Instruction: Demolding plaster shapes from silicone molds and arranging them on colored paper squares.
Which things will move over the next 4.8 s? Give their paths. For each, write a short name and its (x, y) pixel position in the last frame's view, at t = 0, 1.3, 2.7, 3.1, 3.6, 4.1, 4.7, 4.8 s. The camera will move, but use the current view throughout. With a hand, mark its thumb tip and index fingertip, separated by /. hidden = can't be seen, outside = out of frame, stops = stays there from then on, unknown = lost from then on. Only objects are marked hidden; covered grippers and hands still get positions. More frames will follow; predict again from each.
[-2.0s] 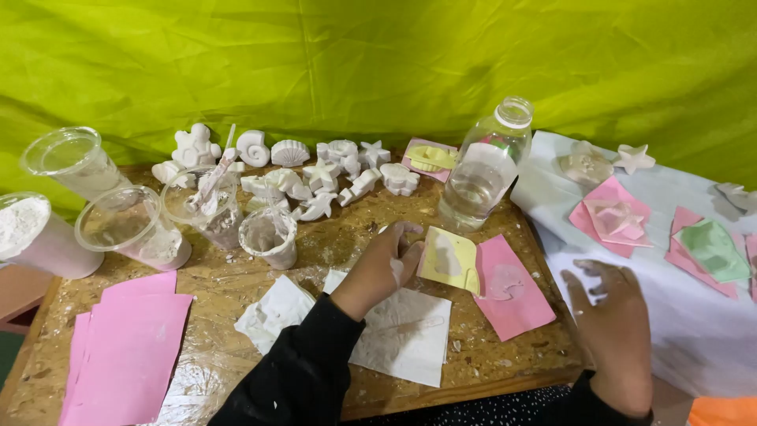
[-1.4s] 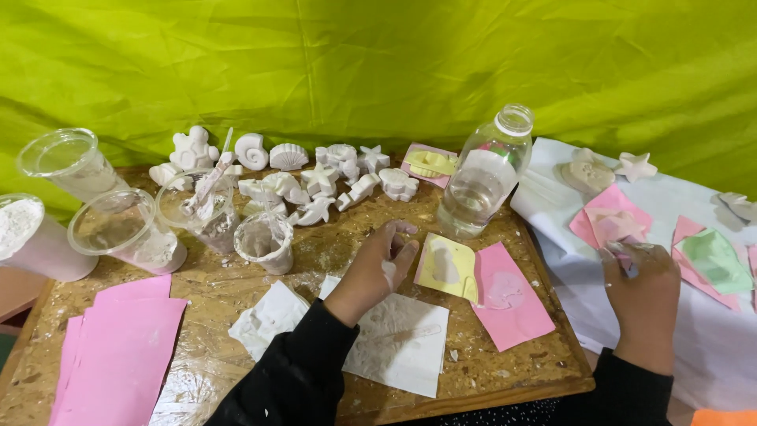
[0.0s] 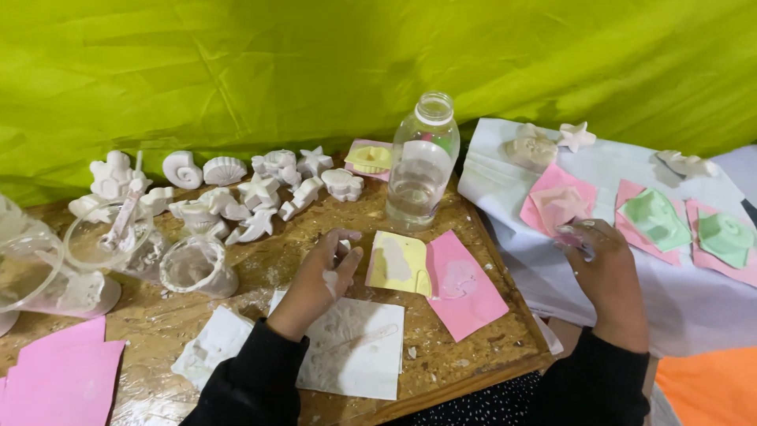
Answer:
pink silicone star mold: (559, 207) hidden (337, 312) (330, 321) (327, 328) (289, 371) (289, 377) (289, 378)
pink paper square with damp stains: (557, 204) (388, 307) (238, 360) (166, 421) outside stops
white plaster star: hidden hidden (347, 306) (343, 314) (341, 322) (310, 361) (310, 367) (311, 368)
left hand: (358, 250)/(362, 241) (298, 269)/(305, 251) (218, 379)/(244, 364) (147, 412)/(170, 398) (90, 397)/(51, 379) (263, 373)/(259, 364) (273, 368)/(269, 388) (272, 367)/(269, 387)
right hand: (563, 245)/(562, 227) (436, 298)/(434, 294) (381, 316)/(376, 288) (398, 295)/(355, 276) (372, 317)/(360, 294) (344, 334)/(342, 334) (339, 339)/(348, 351) (339, 339)/(347, 350)

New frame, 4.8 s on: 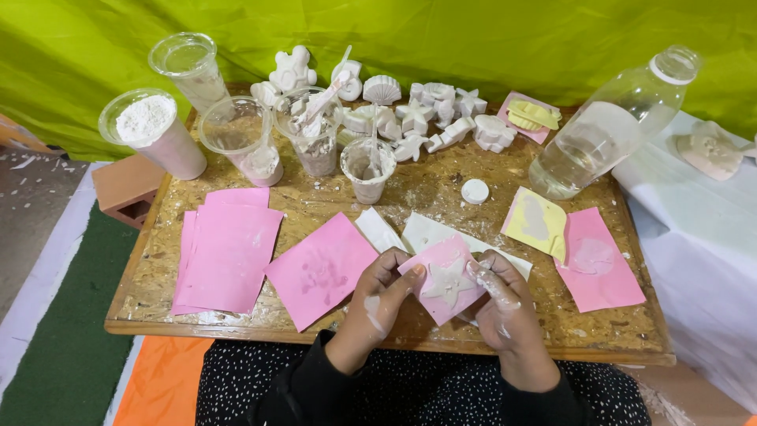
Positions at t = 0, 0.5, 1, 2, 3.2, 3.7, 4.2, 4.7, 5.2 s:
pink silicone star mold: (444, 279) (444, 280) (444, 277) (490, 182) (486, 163) (485, 168) (486, 166) (481, 169) (482, 173)
white plaster star: (447, 282) (446, 283) (447, 279) (489, 186) (482, 167) (483, 171) stops
left hand: (420, 268)/(413, 284) (417, 267)/(411, 283) (431, 253)/(416, 271) (463, 168)/(461, 173) (454, 152)/(455, 155) (456, 153)/(453, 163) (454, 152)/(453, 159) (480, 178)/(463, 138) (482, 179)/(466, 139)
right hand: (474, 266)/(477, 278) (473, 269)/(480, 282) (478, 254)/(471, 257) (524, 147)/(524, 160) (513, 147)/(512, 164) (512, 149)/(515, 164) (510, 150)/(514, 162) (505, 155)/(509, 166) (509, 158)/(511, 168)

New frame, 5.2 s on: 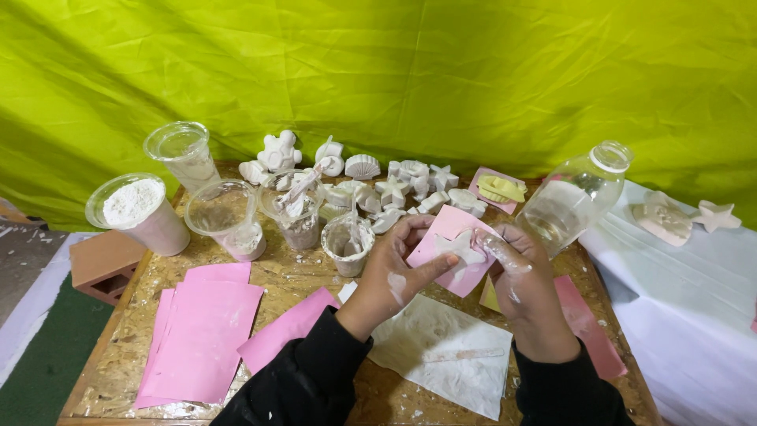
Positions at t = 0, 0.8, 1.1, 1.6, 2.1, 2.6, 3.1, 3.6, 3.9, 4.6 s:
pink silicone star mold: (455, 250) (438, 233) (441, 233) (440, 239) (439, 239) (439, 239) (432, 239) (447, 253) (428, 235) (432, 238)
white plaster star: (458, 250) (438, 236) (440, 237) (445, 240) (443, 240) (445, 241) (446, 243) (456, 247) (430, 233) (440, 242)
left hand: (454, 258)/(438, 219) (443, 239)/(424, 214) (444, 245)/(424, 214) (447, 241)/(437, 223) (451, 244)/(439, 237) (449, 248)/(437, 239) (456, 250)/(444, 238) (460, 256)/(449, 239) (441, 236)/(426, 220) (441, 244)/(432, 226)
right hand: (479, 235)/(482, 244) (468, 248)/(475, 247) (462, 247)/(473, 248) (488, 230)/(486, 219) (468, 243)/(480, 245) (465, 240)/(478, 239) (471, 241)/(476, 242) (482, 232)/(485, 241) (473, 235)/(473, 241) (463, 244)/(470, 244)

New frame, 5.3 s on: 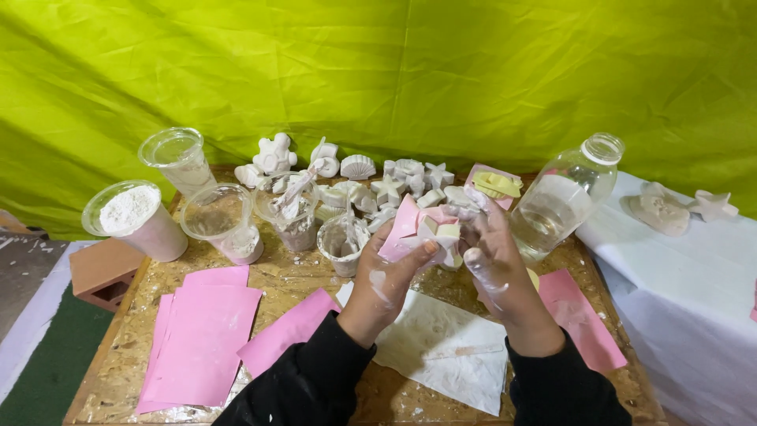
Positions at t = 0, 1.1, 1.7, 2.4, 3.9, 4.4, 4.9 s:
pink silicone star mold: (414, 228) (430, 232) (426, 234) (412, 222) (420, 336) (427, 295) (427, 295)
white plaster star: (436, 239) (449, 237) (449, 233) (439, 225) (520, 235) (458, 237) (444, 233)
left hand: (439, 244)/(425, 220) (407, 222)/(407, 232) (397, 225)/(400, 231) (389, 217)/(398, 221) (431, 311)/(428, 312) (437, 258)/(430, 231) (429, 240)/(438, 221)
right hand: (464, 254)/(476, 201) (457, 244)/(464, 208) (463, 242)/(462, 210) (449, 243)/(473, 201) (548, 253)/(522, 202) (460, 274)/(472, 219) (444, 257)/(464, 210)

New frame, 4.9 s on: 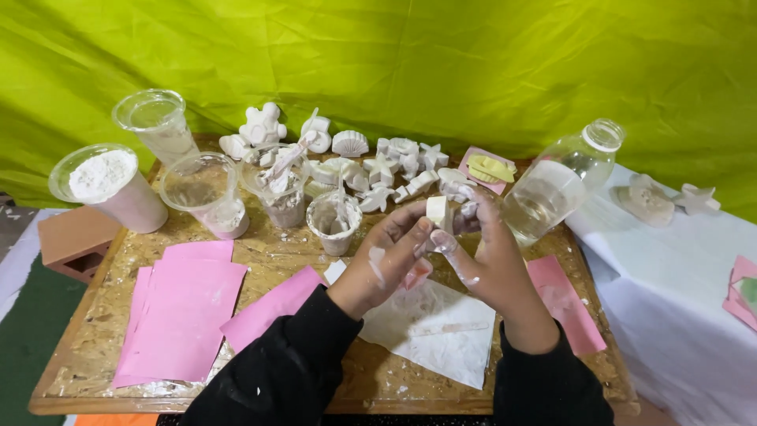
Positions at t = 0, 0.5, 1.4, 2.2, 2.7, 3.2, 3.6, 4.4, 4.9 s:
white plaster star: (439, 214) (430, 225) (438, 232) (439, 234) (440, 233) (440, 233) (438, 234) (440, 237) (444, 240)
small plaster-coated stick: (450, 328) (450, 328) (479, 235) (472, 241) (467, 244) (464, 244) (465, 249) (473, 243) (477, 244)
left hand: (424, 220)/(433, 202) (405, 213)/(436, 208) (418, 236)/(448, 221) (422, 241)/(439, 216) (422, 238)/(435, 211) (422, 239)/(446, 217) (421, 239)/(438, 213) (423, 241)/(446, 221) (425, 244)/(452, 229)
right hand: (439, 238)/(461, 191) (449, 337)/(451, 319) (484, 253)/(489, 235) (471, 253)/(473, 240) (463, 256)/(466, 247) (463, 258)/(464, 248) (463, 257)/(463, 247) (474, 258)/(484, 246) (474, 259)/(484, 243)

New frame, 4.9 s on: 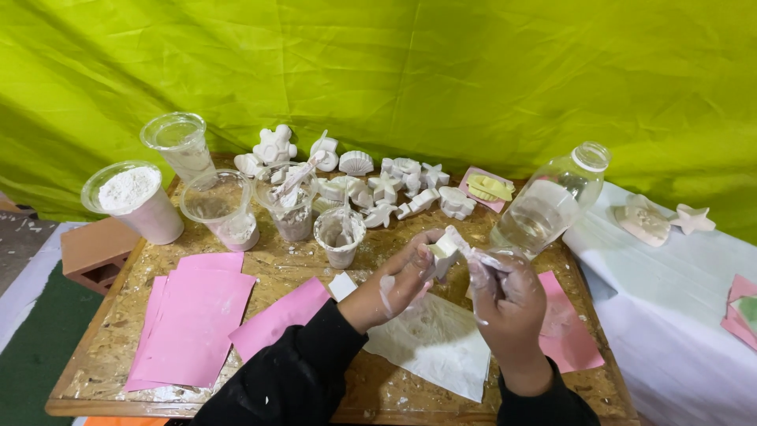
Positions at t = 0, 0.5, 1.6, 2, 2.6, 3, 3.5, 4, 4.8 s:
white plaster star: (444, 252) (444, 255) (445, 254) (447, 251) (446, 251) (448, 254) (438, 262) (436, 273) (435, 276)
small plaster-coated stick: (472, 253) (457, 258) (459, 258) (453, 262) (453, 264) (473, 251) (483, 251) (471, 274) (470, 271)
left hand: (425, 254)/(452, 243) (428, 253)/(440, 274) (430, 253)/(442, 267) (426, 257)/(453, 237) (427, 254)/(454, 240) (429, 257)/(453, 238) (408, 232)/(460, 261) (420, 237)/(460, 289) (425, 238)/(455, 297)
right hand: (473, 271)/(481, 256) (460, 274)/(463, 265) (463, 275)/(465, 268) (455, 276)/(458, 270) (457, 277)/(458, 272) (474, 268)/(483, 260) (486, 271)/(493, 263) (480, 284)/(477, 275) (475, 282)/(474, 275)

